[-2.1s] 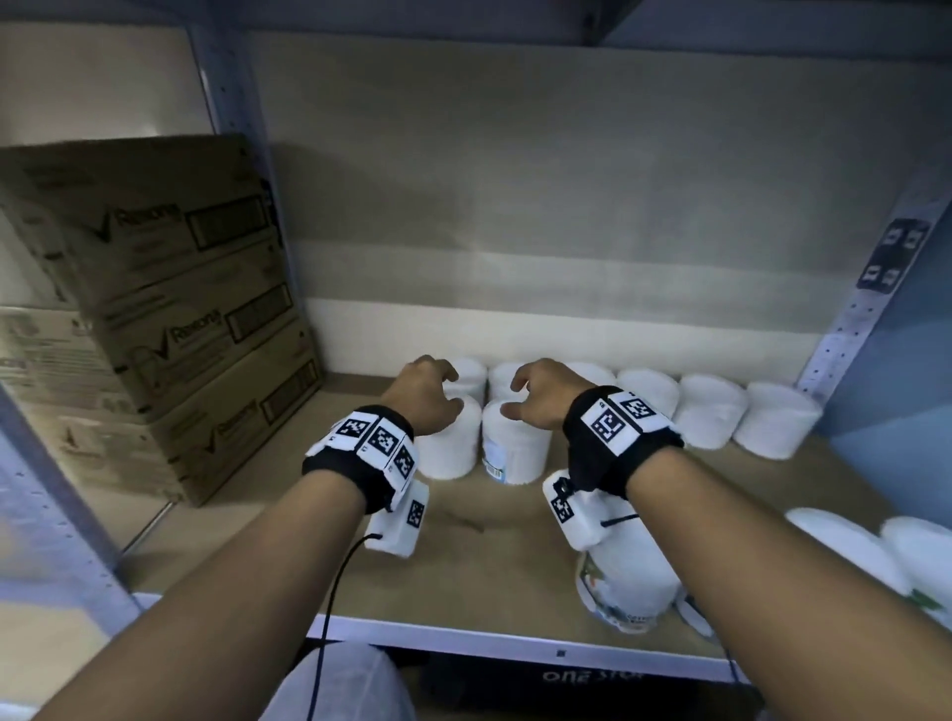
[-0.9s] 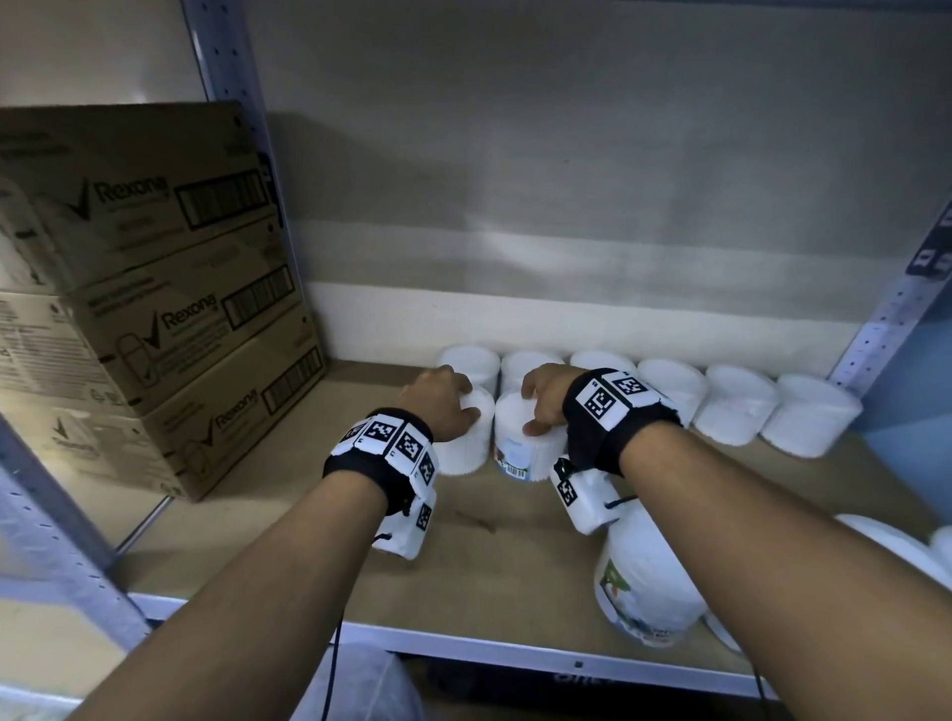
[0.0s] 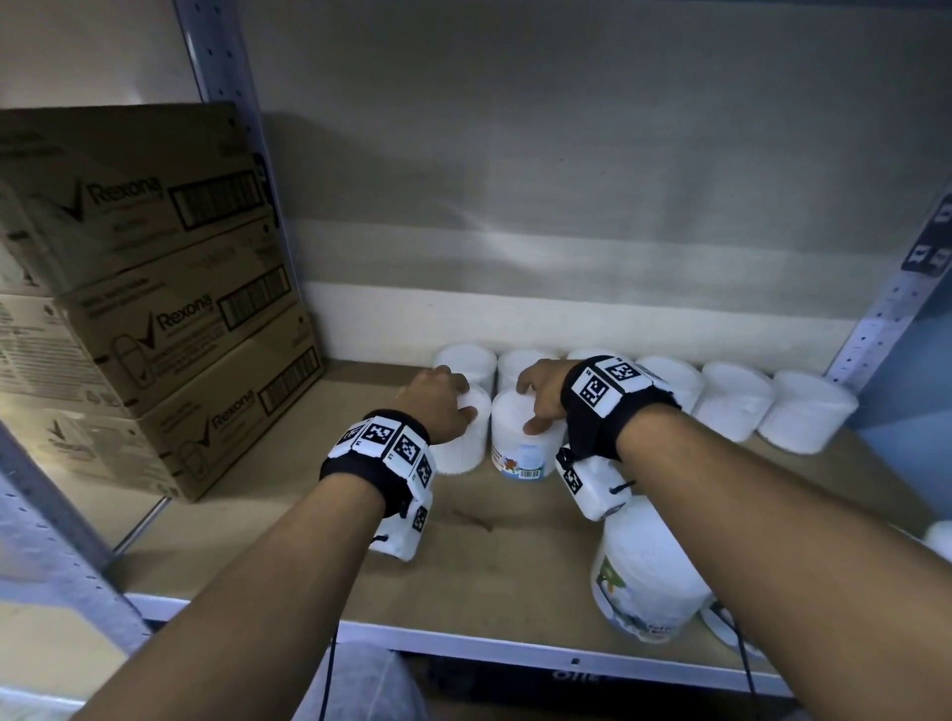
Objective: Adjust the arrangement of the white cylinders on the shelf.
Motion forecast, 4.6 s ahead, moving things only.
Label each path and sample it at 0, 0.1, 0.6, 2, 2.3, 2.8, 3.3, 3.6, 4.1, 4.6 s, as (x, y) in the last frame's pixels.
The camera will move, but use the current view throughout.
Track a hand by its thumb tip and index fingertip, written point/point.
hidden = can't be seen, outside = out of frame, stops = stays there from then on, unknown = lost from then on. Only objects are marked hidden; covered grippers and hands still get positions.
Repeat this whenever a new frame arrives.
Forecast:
left hand: (472, 406)/(463, 383) (472, 406)/(463, 383) (471, 405)/(463, 382) (453, 414)/(476, 387) (473, 398)/(458, 372) (456, 414)/(472, 383) (481, 406)/(461, 382) (473, 409)/(471, 382) (480, 402)/(462, 382) (461, 408)/(480, 384)
right hand: (520, 440)/(522, 390) (533, 440)/(518, 392) (514, 424)/(528, 383) (537, 423)/(512, 387) (536, 424)/(512, 389) (527, 433)/(506, 397) (530, 437)/(508, 394) (531, 434)/(514, 405) (529, 429)/(515, 399) (530, 418)/(513, 398)

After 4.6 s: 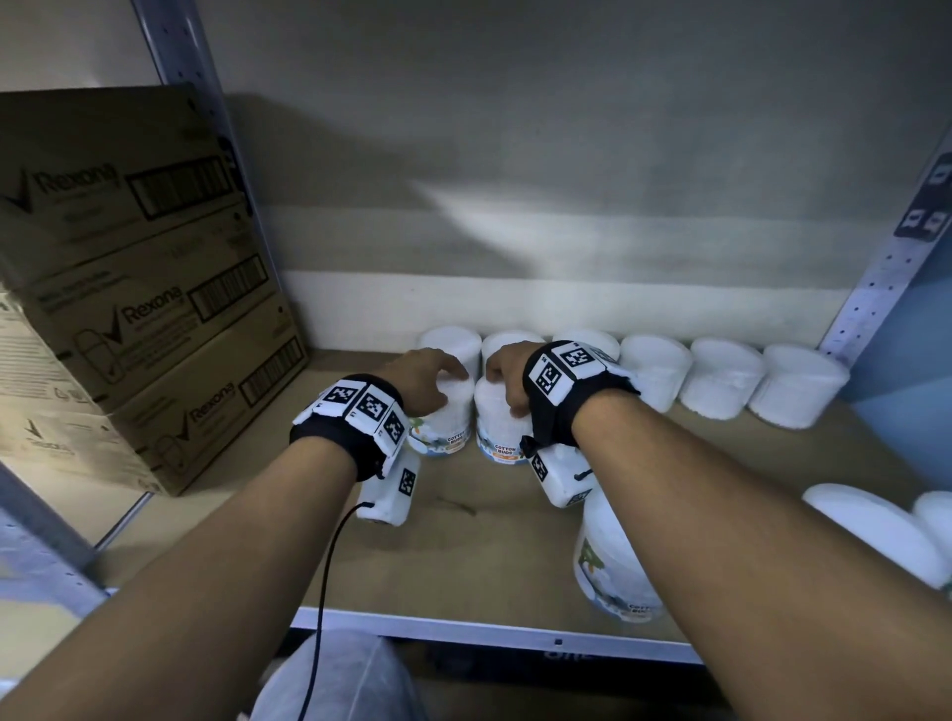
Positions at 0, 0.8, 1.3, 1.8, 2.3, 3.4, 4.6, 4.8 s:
white cotton bud tub: (440, 416) (442, 415) (442, 411) (430, 437) (412, 511) (433, 545) hidden hidden
white cotton bud tub: (504, 421) (503, 420) (503, 421) (498, 441) (503, 516) (530, 554) hidden hidden
left hand: (442, 393)/(462, 368) (460, 393)/(452, 366) (441, 394)/(459, 367) (434, 419)/(453, 388) (417, 489)/(442, 450) (489, 448)/(515, 406) (724, 347)/(713, 331) (744, 354)/(722, 343)
right hand: (513, 402)/(496, 381) (512, 403)/(496, 384) (509, 409)/(493, 385) (510, 431)/(498, 388) (510, 503)/(490, 450) (565, 464)/(557, 418) (801, 361)/(809, 350) (792, 370)/(800, 356)

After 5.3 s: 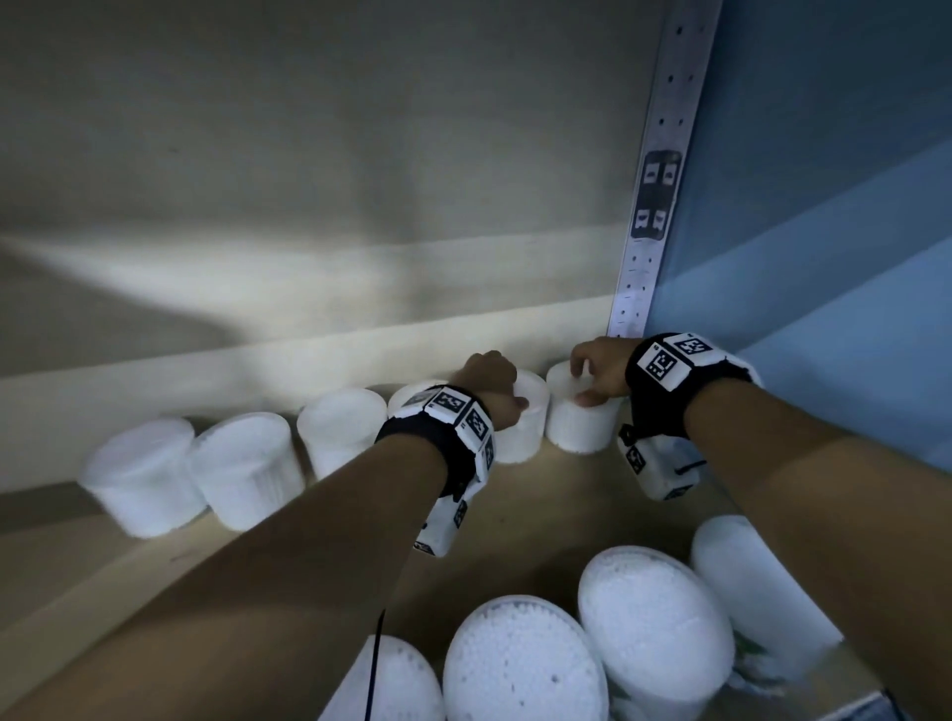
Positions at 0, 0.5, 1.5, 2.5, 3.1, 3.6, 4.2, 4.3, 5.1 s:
right hand: (575, 399)/(578, 370) (602, 402)/(567, 380) (574, 378)/(570, 355) (564, 381)/(573, 361) (579, 394)/(561, 369) (567, 383)/(583, 359) (594, 376)/(567, 357) (573, 371)/(577, 349) (594, 392)/(566, 368)

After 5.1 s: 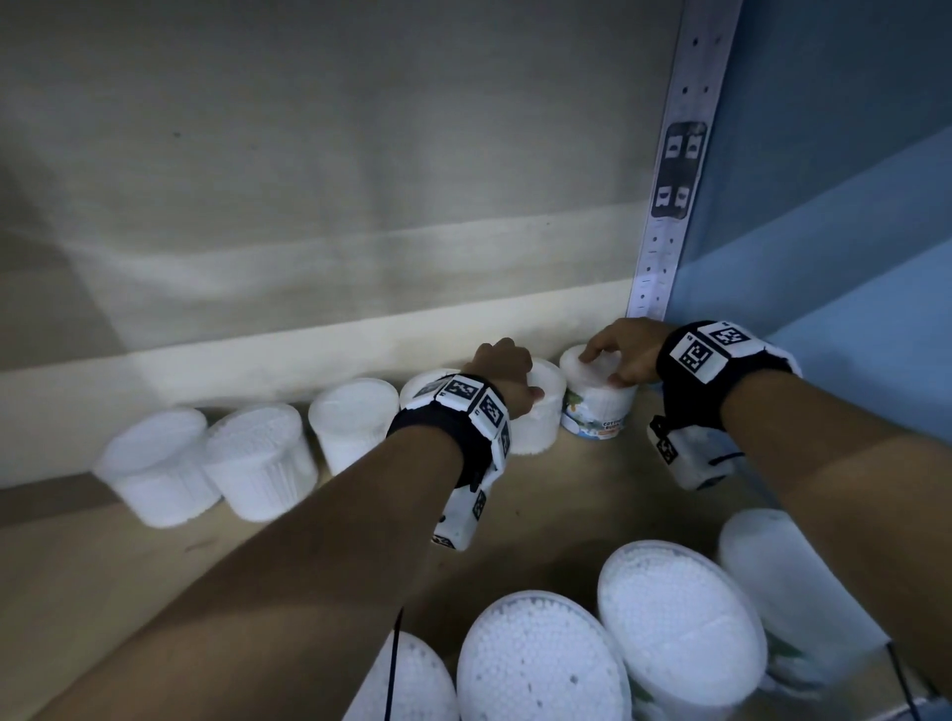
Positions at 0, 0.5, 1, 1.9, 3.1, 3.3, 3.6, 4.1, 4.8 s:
white cotton bud tub: (597, 395) (597, 396) (597, 396) (597, 396) (643, 447) (675, 479) (702, 495) (693, 489) hidden
white cotton bud tub: (535, 409) (531, 411) (533, 411) (537, 411) (567, 469) (588, 494) (621, 516) (601, 518) hidden
white cotton bud tub: (421, 387) (421, 387) (421, 387) (421, 387) (421, 387) (421, 387) (421, 387) (421, 387) (420, 428)
left hand: (540, 388)/(526, 364) (510, 388)/(537, 366) (544, 386)/(514, 366) (552, 386)/(520, 366) (563, 449)/(574, 414) (585, 476)/(593, 437) (612, 514)/(636, 484) (546, 450)/(571, 423) (344, 412)/(345, 380)
right hand: (613, 380)/(583, 355) (614, 380)/(583, 356) (613, 377)/(581, 355) (615, 378)/(582, 356) (661, 445)/(625, 402) (695, 477)/(654, 427) (728, 500)/(683, 451) (633, 428)/(623, 409) (432, 408)/(448, 386)

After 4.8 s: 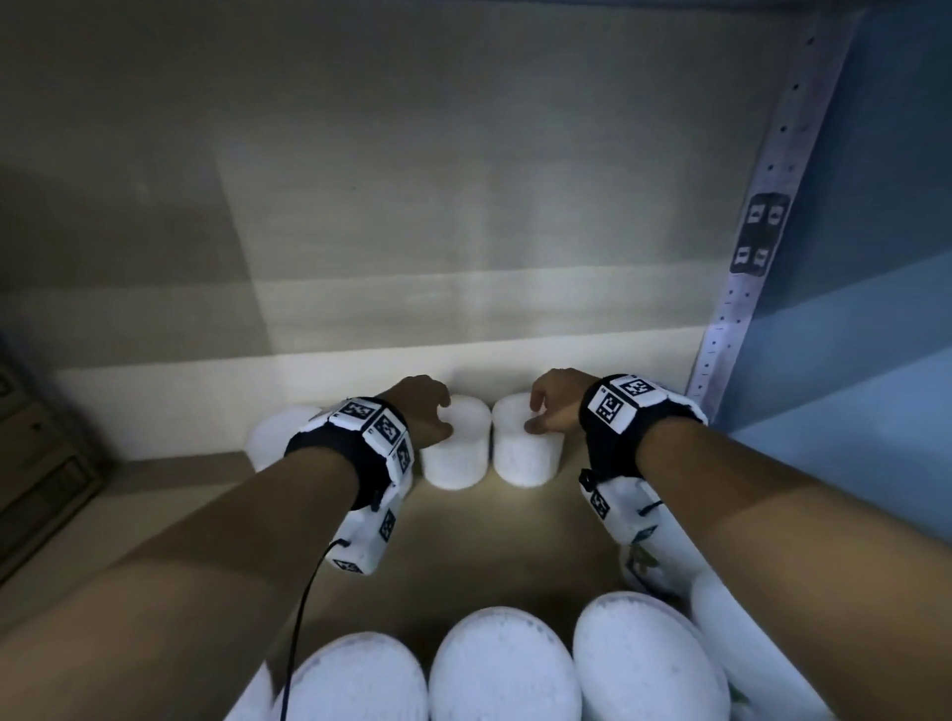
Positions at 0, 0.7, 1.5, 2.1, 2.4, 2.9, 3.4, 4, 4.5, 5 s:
left hand: (452, 422)/(449, 395) (453, 428)/(452, 402) (453, 427)/(452, 402) (451, 431)/(450, 406) (451, 430)/(450, 408) (450, 431)/(450, 409) (448, 432)/(452, 408) (469, 422)/(460, 400) (451, 436)/(472, 404) (478, 429)/(454, 405)
right hand: (525, 426)/(536, 408) (555, 430)/(530, 411) (548, 429)/(520, 404) (519, 433)/(522, 401) (552, 415)/(511, 401) (521, 431)/(522, 397) (541, 429)/(514, 402) stops

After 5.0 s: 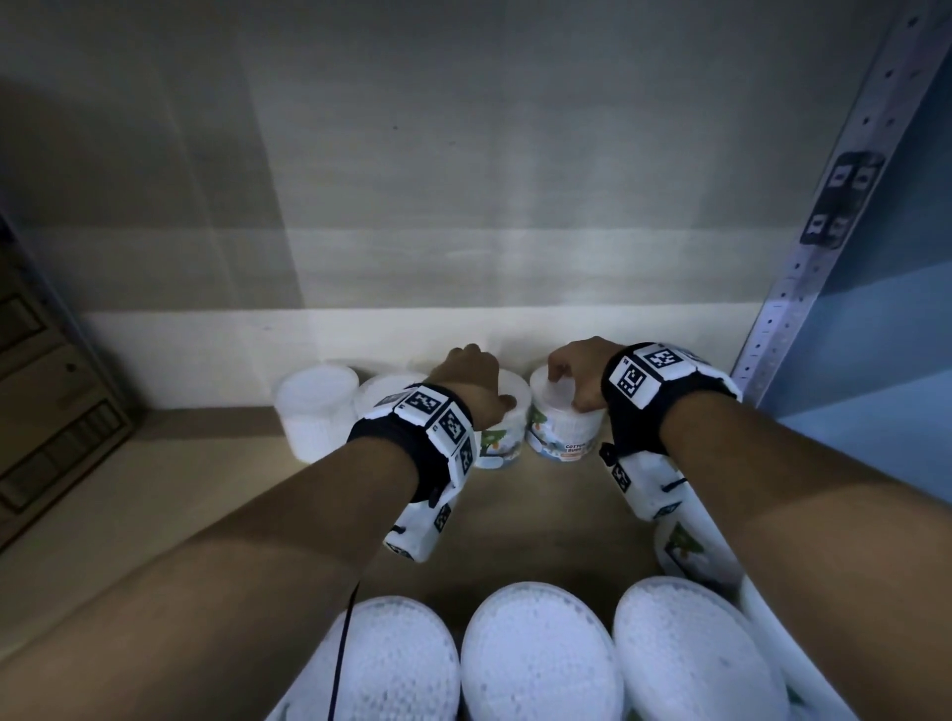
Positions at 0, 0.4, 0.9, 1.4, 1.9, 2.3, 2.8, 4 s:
white cotton bud tub: (564, 416) (564, 415) (564, 415) (584, 469) (618, 532) (627, 541) (625, 559) hidden
white cotton bud tub: (497, 422) (493, 419) (496, 419) (504, 474) (527, 535) (518, 545) (498, 543) (498, 543)
white cotton bud tub: (384, 389) (384, 389) (384, 389) (384, 389) (384, 389) (384, 389) (384, 389) (384, 422)
left hand: (511, 397)/(486, 371) (499, 381)/(499, 352) (504, 400)/(500, 364) (490, 482)/(506, 421) (527, 541)/(523, 475) (526, 517)/(523, 476) (356, 411)/(364, 373) (327, 403)/(324, 374)
right hand: (579, 398)/(551, 376) (580, 394)/(552, 376) (575, 403)/(550, 381) (591, 457)/(572, 418) (620, 538)/(596, 484) (612, 531)/(598, 490) (451, 408)/(448, 393) (416, 403)/(393, 382)

